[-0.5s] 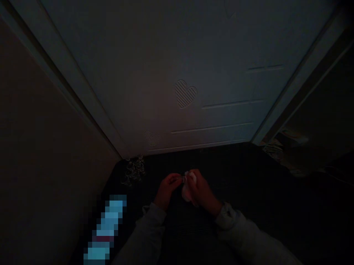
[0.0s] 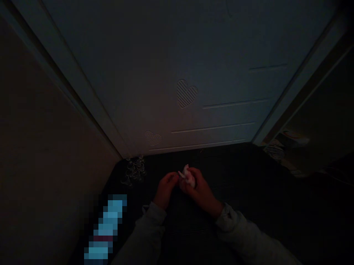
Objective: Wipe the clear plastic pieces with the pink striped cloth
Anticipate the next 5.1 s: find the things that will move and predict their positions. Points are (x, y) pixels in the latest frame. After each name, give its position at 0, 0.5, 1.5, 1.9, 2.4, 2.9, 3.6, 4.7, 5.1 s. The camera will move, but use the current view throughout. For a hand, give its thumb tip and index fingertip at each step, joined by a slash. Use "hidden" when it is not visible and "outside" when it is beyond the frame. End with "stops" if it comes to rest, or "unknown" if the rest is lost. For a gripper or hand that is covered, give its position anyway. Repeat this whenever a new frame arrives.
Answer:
pink striped cloth: (189, 177) (189, 186) (191, 193) (192, 196) (196, 200) (192, 203) (187, 190) (190, 190) (194, 192)
right hand: (184, 182)/(185, 172) (186, 176)/(183, 173) (183, 179)/(181, 180) (181, 181)/(178, 182) (181, 187)/(179, 187) (180, 187)/(179, 184) (182, 182)/(181, 180) (184, 177)/(182, 175) (186, 176)/(182, 178)

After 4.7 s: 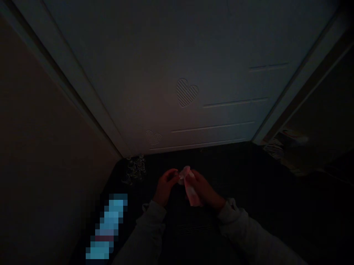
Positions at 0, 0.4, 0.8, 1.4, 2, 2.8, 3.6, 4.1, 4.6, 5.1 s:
right hand: (184, 176)/(182, 174) (186, 175)/(182, 177) (187, 170)/(182, 174) (186, 175)/(184, 174) (182, 182)/(180, 183) (186, 176)/(185, 175) (185, 176)/(184, 177) (186, 176)/(186, 176) (187, 175)/(187, 174) (186, 180)/(189, 176)

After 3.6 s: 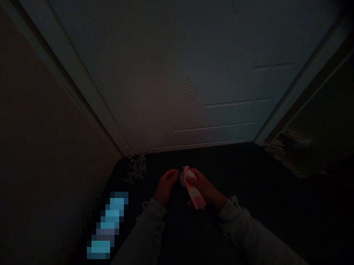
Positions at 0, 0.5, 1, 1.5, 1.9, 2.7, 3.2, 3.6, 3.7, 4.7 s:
pink striped cloth: (193, 188) (195, 189) (194, 187) (192, 185) (192, 184) (191, 188) (190, 190) (193, 198) (194, 199) (199, 189)
right hand: (185, 175)/(185, 176) (187, 175)/(186, 175) (187, 174)/(188, 174) (187, 179)/(190, 175) (187, 177)/(189, 175) (186, 181)/(185, 179) (183, 181)/(182, 180) (181, 185)/(180, 185) (181, 186)/(179, 185) (192, 166)/(189, 176)

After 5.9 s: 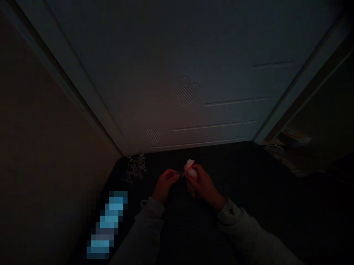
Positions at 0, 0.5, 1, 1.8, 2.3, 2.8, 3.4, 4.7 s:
pink striped cloth: (190, 174) (189, 178) (189, 187) (192, 197) (193, 192) (199, 188) (195, 189) (190, 191)
right hand: (187, 175)/(187, 169) (187, 178)/(186, 173) (184, 180)/(182, 180) (181, 182)/(179, 183) (187, 171)/(183, 176) (192, 166)/(188, 172) (188, 171)/(187, 173) (183, 180)/(181, 177)

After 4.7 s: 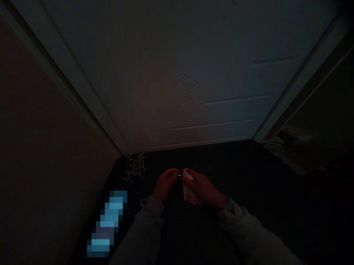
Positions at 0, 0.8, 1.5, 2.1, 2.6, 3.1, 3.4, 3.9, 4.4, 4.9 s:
pink striped cloth: (190, 189) (200, 193) (195, 190) (191, 193) (198, 192) (197, 189) (192, 191) (188, 189) (190, 191) (195, 199)
right hand: (183, 178)/(180, 176) (184, 175)/(180, 180) (185, 170)/(185, 172) (182, 179)/(182, 181) (187, 169)/(185, 181) (186, 169)/(182, 170) (183, 177)/(186, 174) (181, 185)/(181, 182) (183, 182)/(183, 181) (182, 180)/(182, 185)

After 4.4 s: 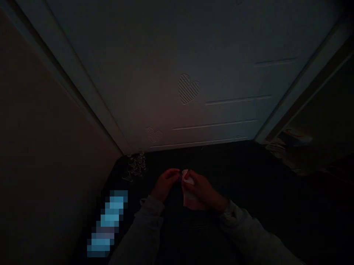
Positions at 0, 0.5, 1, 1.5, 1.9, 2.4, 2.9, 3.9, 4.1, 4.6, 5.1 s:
pink striped cloth: (190, 192) (195, 200) (201, 200) (194, 201) (192, 196) (190, 190) (189, 192) (186, 193) (187, 193) (188, 186) (189, 186)
left hand: (177, 171)/(179, 170) (178, 173)/(180, 172) (180, 175)/(182, 173) (179, 173)/(180, 171) (178, 172)/(179, 169) (175, 170)/(177, 168) (175, 169)/(176, 168) (174, 168)/(176, 166) (171, 167)/(173, 166) (172, 167)/(174, 167) (175, 170)/(177, 168)
right hand: (183, 183)/(183, 182) (183, 181)/(183, 186) (189, 179)/(188, 192) (181, 184)/(179, 182) (182, 179)/(182, 178) (184, 178)/(186, 178) (182, 180)/(182, 178) (179, 185)/(178, 182) (180, 182)/(178, 185) (187, 173)/(182, 176) (184, 176)/(182, 174)

